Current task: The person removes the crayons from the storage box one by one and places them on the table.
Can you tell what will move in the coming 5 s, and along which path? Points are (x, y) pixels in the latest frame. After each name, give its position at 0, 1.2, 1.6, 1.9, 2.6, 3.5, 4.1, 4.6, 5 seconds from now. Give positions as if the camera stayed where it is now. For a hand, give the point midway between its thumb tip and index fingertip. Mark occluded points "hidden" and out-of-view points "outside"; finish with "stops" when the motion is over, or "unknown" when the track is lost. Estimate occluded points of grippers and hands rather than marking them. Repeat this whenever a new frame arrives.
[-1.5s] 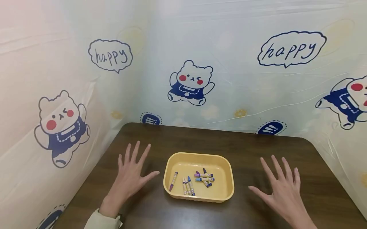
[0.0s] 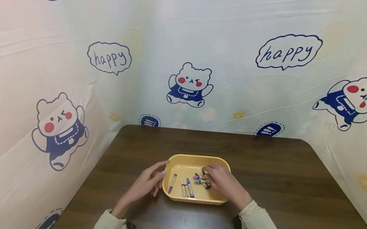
light purple crayon: (201, 177) (202, 177) (203, 177) (203, 177) (209, 173) (214, 174) (221, 173) (234, 175) (237, 180)
right hand: (199, 174) (199, 178) (200, 177) (199, 177) (204, 174) (210, 176) (217, 174) (229, 176) (234, 181)

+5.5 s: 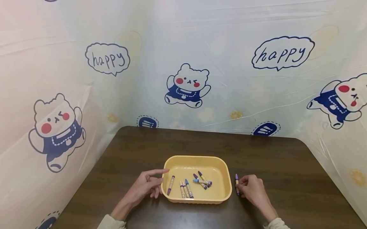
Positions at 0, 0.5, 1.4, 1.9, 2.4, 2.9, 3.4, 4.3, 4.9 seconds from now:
right hand: (233, 186) (233, 189) (232, 178) (220, 167) (212, 164) (199, 179) (197, 183) stops

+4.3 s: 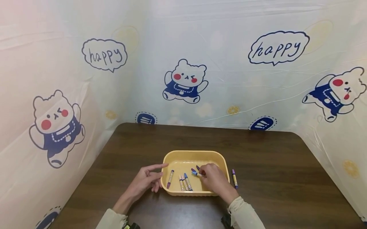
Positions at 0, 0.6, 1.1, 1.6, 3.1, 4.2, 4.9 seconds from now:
light blue crayon: (200, 175) (200, 174) (205, 171) (217, 169) (238, 176) stops
right hand: (195, 176) (196, 175) (200, 173) (211, 171) (234, 175) (233, 178) (233, 174)

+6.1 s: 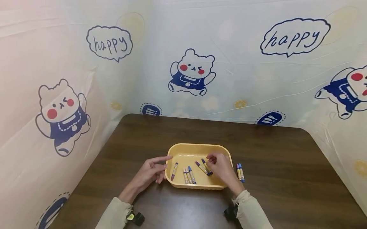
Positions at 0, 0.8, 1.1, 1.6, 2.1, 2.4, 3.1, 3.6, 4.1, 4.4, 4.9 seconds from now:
dark blue crayon: (206, 167) (206, 166) (206, 167) (207, 165) (211, 158) (213, 156) (220, 157) (231, 161) (243, 164) (248, 163) (247, 173)
right hand: (202, 161) (202, 165) (203, 169) (204, 167) (207, 160) (210, 157) (216, 160) (227, 163) (239, 165) (243, 165) (243, 174)

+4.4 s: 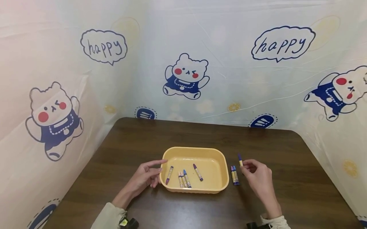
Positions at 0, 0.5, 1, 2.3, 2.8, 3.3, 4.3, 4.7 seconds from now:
dark blue crayon: (241, 164) (241, 174) stops
right hand: (236, 167) (237, 176) (235, 177) (234, 174) (229, 166) (217, 161) (196, 165) (193, 174)

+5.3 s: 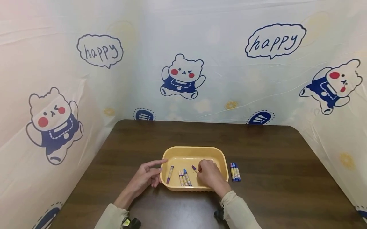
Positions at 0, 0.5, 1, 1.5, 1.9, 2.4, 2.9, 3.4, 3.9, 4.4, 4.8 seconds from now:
dark purple crayon: (198, 172) (199, 167) (205, 162) (214, 157) (219, 155) (231, 158) (241, 164) (241, 171) stops
right hand: (194, 174) (195, 169) (201, 164) (210, 159) (215, 157) (227, 159) (238, 166) (237, 171) (234, 173) stops

